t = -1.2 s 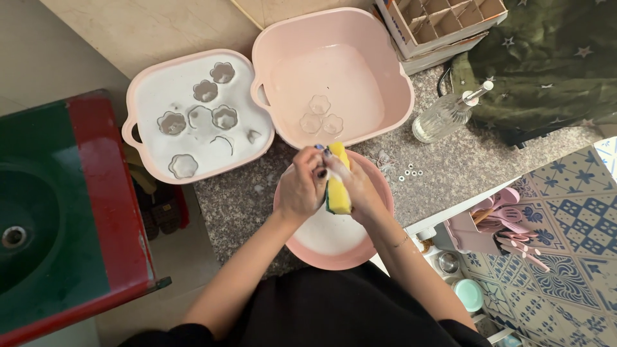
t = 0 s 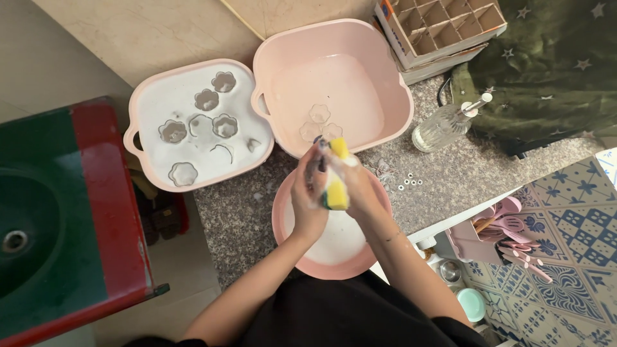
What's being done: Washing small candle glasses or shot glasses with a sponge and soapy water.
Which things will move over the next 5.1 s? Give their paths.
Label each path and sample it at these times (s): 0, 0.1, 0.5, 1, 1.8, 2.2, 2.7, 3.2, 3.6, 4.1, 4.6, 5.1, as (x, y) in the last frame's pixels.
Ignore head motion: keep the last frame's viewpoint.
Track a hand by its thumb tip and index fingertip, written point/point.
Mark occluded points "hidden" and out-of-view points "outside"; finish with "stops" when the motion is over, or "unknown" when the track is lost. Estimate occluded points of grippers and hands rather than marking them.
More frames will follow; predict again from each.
yellow and green sponge: (337, 177) (331, 181) (330, 193) (349, 174) (355, 164) (357, 163) (352, 160) (334, 158) (354, 176) (347, 170) (351, 165) (344, 166)
small clear flower-shaped glass: (321, 169) (320, 169) (315, 172) (311, 175) (332, 178) (334, 176) (321, 178) (328, 176) (336, 174) (330, 172) (334, 155) (324, 157)
left hand: (326, 170)/(318, 145) (316, 170)/(314, 148) (308, 156)/(326, 155) (298, 160)/(308, 154) (325, 159)/(331, 129) (327, 154)/(341, 132) (307, 157)/(321, 156) (326, 166)/(327, 161) (342, 174)/(327, 153) (324, 154)/(326, 137) (338, 156)/(333, 131) (333, 154)/(321, 148)
right hand: (329, 153)/(325, 152) (323, 157)/(320, 158) (313, 162)/(316, 160) (352, 150)/(351, 139) (344, 163)/(337, 154) (346, 156)/(336, 160) (327, 181)/(356, 148) (336, 181)/(342, 148) (339, 179)/(347, 169) (360, 189)/(349, 144) (349, 172)/(348, 162) (334, 169)/(341, 162)

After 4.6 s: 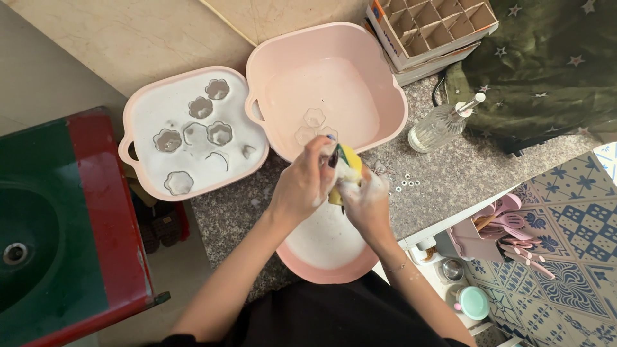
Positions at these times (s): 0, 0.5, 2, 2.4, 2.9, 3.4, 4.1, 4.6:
yellow and green sponge: (347, 171) (340, 172) (356, 156) (337, 163) (344, 156) (345, 153) (355, 166) (342, 174)
left hand: (333, 163)/(327, 139) (327, 161)/(316, 155) (338, 188)/(327, 142) (321, 157)/(317, 147) (332, 175)/(323, 143) (331, 175)/(322, 149) (332, 185)/(327, 158) (326, 187)/(318, 162)
right hand: (345, 178)/(344, 168) (330, 176)/(337, 168) (348, 173)/(360, 148) (329, 188)/(341, 166) (342, 178)/(351, 151) (338, 170)/(348, 155) (343, 177)/(351, 169) (336, 183)/(349, 181)

